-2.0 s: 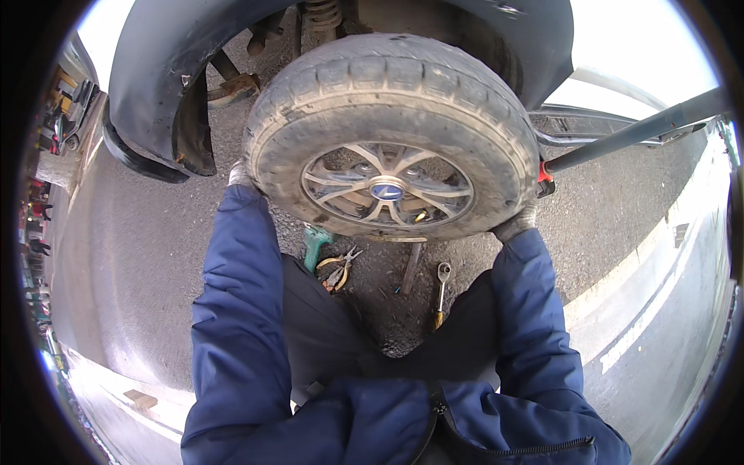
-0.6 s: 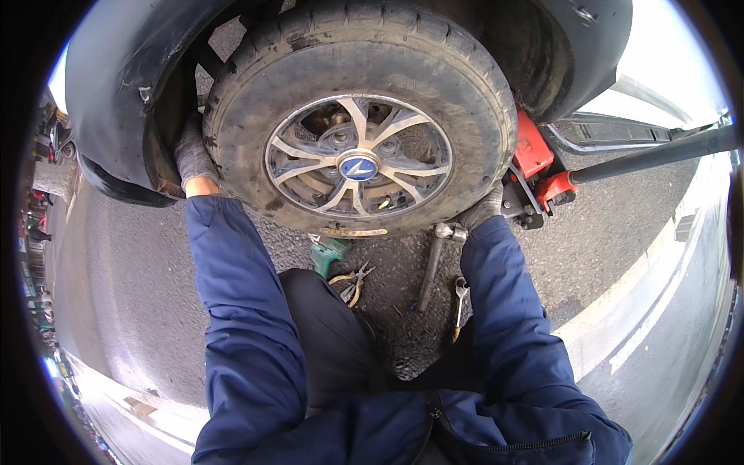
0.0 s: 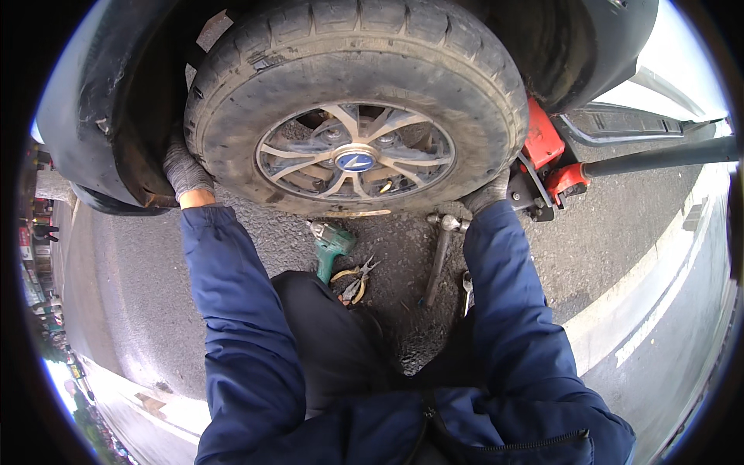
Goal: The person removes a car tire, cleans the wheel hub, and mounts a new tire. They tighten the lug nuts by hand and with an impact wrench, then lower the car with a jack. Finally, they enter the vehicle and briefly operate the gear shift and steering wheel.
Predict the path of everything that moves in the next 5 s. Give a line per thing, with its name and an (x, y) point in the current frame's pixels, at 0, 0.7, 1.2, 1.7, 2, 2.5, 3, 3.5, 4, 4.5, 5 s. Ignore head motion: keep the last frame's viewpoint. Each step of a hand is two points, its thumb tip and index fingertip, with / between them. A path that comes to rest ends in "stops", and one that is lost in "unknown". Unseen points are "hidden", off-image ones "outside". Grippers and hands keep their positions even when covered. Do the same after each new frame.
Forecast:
left hand: (174, 121)/(184, 118) (167, 126)/(174, 117) (184, 139)/(191, 131) (188, 149)/(193, 149) (191, 152)/(190, 163) (193, 151)/(192, 159) (185, 153)/(186, 161) (185, 156)/(186, 167) (292, 182)/(296, 189) (390, 162)/(385, 157) (347, 158)/(348, 161)
right hand: (501, 147)/(469, 135) (490, 143)/(469, 125) (502, 126)/(479, 111) (500, 135)/(468, 130) (493, 144)/(468, 148) (486, 166)/(462, 175) (485, 179)/(462, 182) (489, 188)/(465, 192) (413, 193)/(396, 189) (409, 152)/(404, 139) (394, 151)/(402, 147)

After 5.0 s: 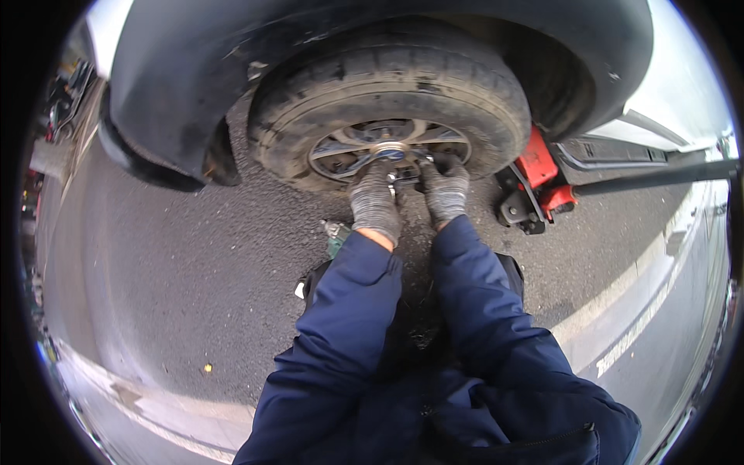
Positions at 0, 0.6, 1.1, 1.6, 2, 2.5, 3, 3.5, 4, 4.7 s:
chrome lug nut: (421, 159) (413, 153) (406, 148) (403, 147) (400, 146) (417, 149) stops
chrome lug nut: hidden hidden hidden hidden hidden (382, 179) (393, 179) (402, 176) (394, 167) (392, 167)
left hand: (384, 162)/(384, 165) (362, 159)/(375, 162) (370, 160)/(379, 165) (363, 155)/(369, 159) (367, 158)/(374, 158) (376, 168)/(380, 166) (379, 194)/(382, 176) (357, 171)/(359, 165) stops
right hand: (420, 162)/(426, 159) (408, 147)/(415, 147) (402, 148)/(407, 148) (399, 149)/(403, 148) (399, 153)/(408, 152) (396, 178)/(394, 171) (392, 184)/(394, 183) (399, 178)/(396, 173) (396, 166)/(398, 166) (395, 164)/(385, 167)

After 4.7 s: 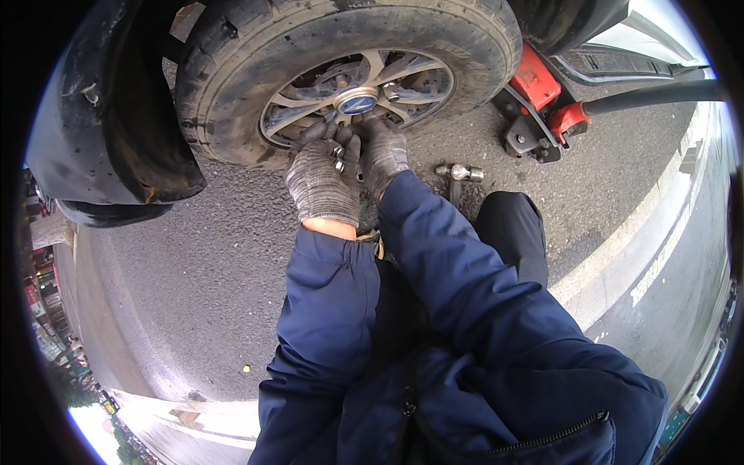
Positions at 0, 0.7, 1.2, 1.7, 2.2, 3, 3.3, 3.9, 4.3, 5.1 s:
chrome lug nut: (338, 152) (334, 151) (337, 135) (328, 116) stops
chrome lug nut: (339, 166) (334, 165) (330, 167) (321, 168) (326, 167) (330, 169) (336, 124) (345, 126) (348, 91) (350, 87)
left hand: (320, 136)/(323, 125) (318, 140)/(314, 126) (313, 144)/(305, 129) (297, 142)/(288, 132) (302, 143)/(293, 134) (296, 141)/(292, 133) (300, 131)/(309, 125) (324, 128)/(323, 126) (341, 99)/(338, 102) (312, 108)/(322, 101)
right hand: (373, 113)/(363, 119) (370, 118)/(358, 126) (337, 146)/(335, 146) (327, 118)/(324, 123) (327, 119)/(318, 126) (325, 158)/(324, 148) (337, 134)/(335, 133) (343, 138)/(341, 120) (356, 106)/(355, 94) (344, 103)/(355, 95)

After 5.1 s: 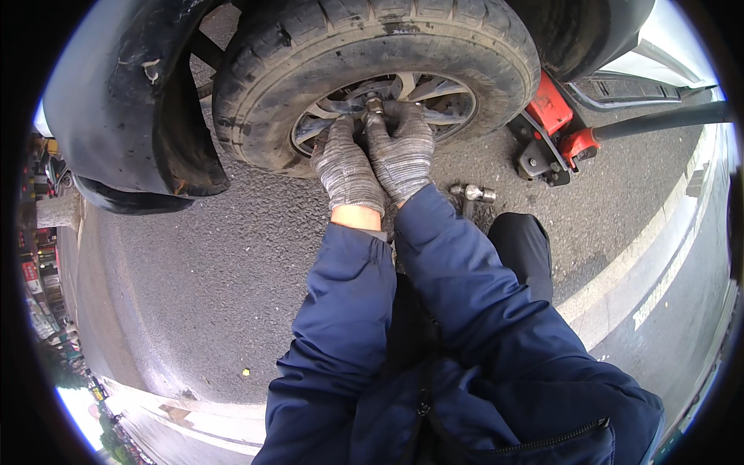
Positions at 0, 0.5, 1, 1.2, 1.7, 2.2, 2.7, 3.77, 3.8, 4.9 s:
green cordless impact wrench: (377, 223) (377, 223) (377, 223) (377, 223) (377, 223) (377, 223) (377, 223) (435, 236) (448, 232) (526, 225)
steel lug socket: (379, 191) (379, 191) (379, 191) (379, 191) (379, 191) (379, 191) (379, 191) (379, 191) (379, 191) (418, 234)
left hand: (341, 120)/(350, 115) (342, 120)/(342, 118) (337, 121)/(345, 119) (339, 121)/(346, 120) (341, 124)/(350, 115) (339, 121)/(345, 116) (304, 129)/(314, 127) (412, 263)/(399, 241) (424, 266)/(420, 243) (429, 198)/(435, 196)
right hand: (372, 119)/(382, 112) (373, 109)/(378, 114) (374, 113)/(382, 113) (372, 114)/(378, 111) (373, 112)/(380, 118) (375, 109)/(384, 115) (377, 103)/(370, 120) (431, 258)/(429, 247) (434, 254)/(432, 244) (485, 260)/(475, 237)

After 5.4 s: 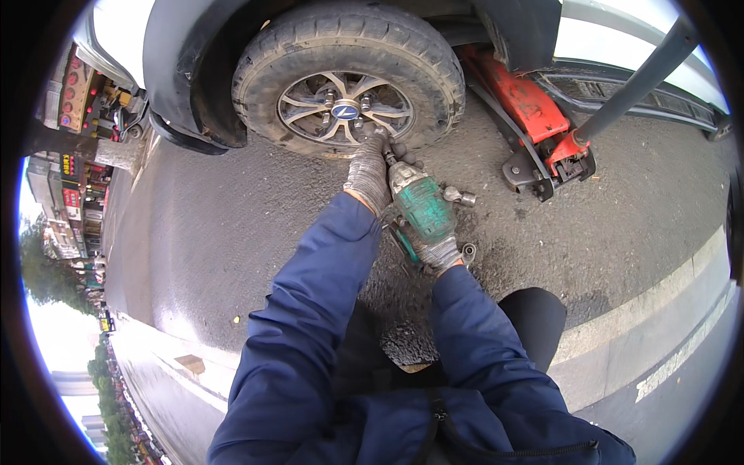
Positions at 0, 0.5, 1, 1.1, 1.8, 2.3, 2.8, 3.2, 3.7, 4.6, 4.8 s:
green cordless impact wrench: (421, 206) (399, 188) (386, 186) (386, 174) (380, 170) (349, 185) (334, 176) (332, 192) (358, 195) (351, 204) (358, 188)
steel lug socket: (384, 139) (372, 112) (373, 109) (374, 105) (378, 104) (331, 119) (332, 113) (333, 123) (358, 130) (360, 134) (360, 107)
left hand: (381, 128)/(391, 141) (388, 120)/(393, 131) (385, 119)/(390, 128) (381, 114)/(386, 121) (381, 109)/(385, 116) (335, 127)/(341, 130) (330, 117)/(337, 123) (333, 133)/(337, 138) (363, 139)/(368, 141) (362, 143)/(364, 146) (362, 121)/(365, 126)
right hand: (402, 223)/(401, 196) (391, 201)/(392, 184) (388, 185)/(389, 173) (405, 169)/(396, 163) (413, 167)/(400, 157) (381, 178)/(364, 170) (368, 169)/(352, 161) (340, 212)/(362, 175) (388, 186)/(371, 180) (381, 189)/(370, 185) (390, 177)/(373, 170)

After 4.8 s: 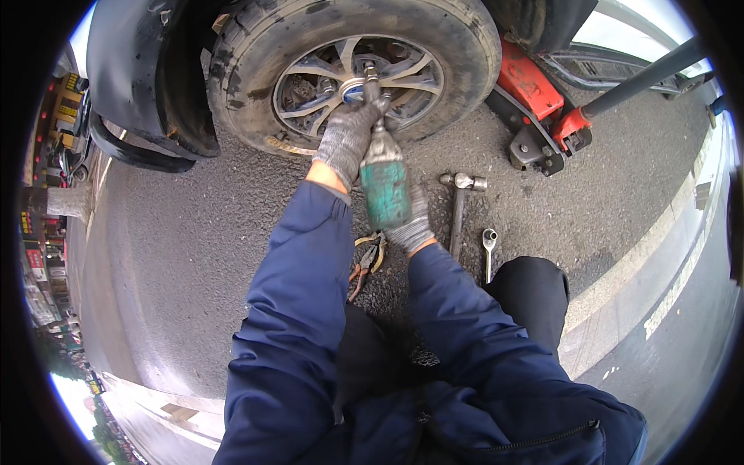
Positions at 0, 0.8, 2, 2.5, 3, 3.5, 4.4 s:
green cordless impact wrench: (385, 187) (391, 155) (349, 184) (344, 186) (386, 185) (387, 181) (393, 182)
steel lug socket: (372, 90) (371, 73) (337, 109) (335, 107) (372, 114) (372, 111) (385, 109)
left hand: (385, 104)/(384, 110) (380, 79)/(384, 89) (345, 114)/(350, 120) (343, 114)/(347, 121) (384, 122)/(386, 127) (383, 114)/(385, 119) (283, 104)/(277, 114)
right hand: (409, 170)/(384, 165) (417, 147)/(389, 138) (369, 173)/(356, 174) (344, 195)/(357, 163) (405, 170)/(388, 168) (408, 172)/(384, 167) (417, 163)/(399, 159)

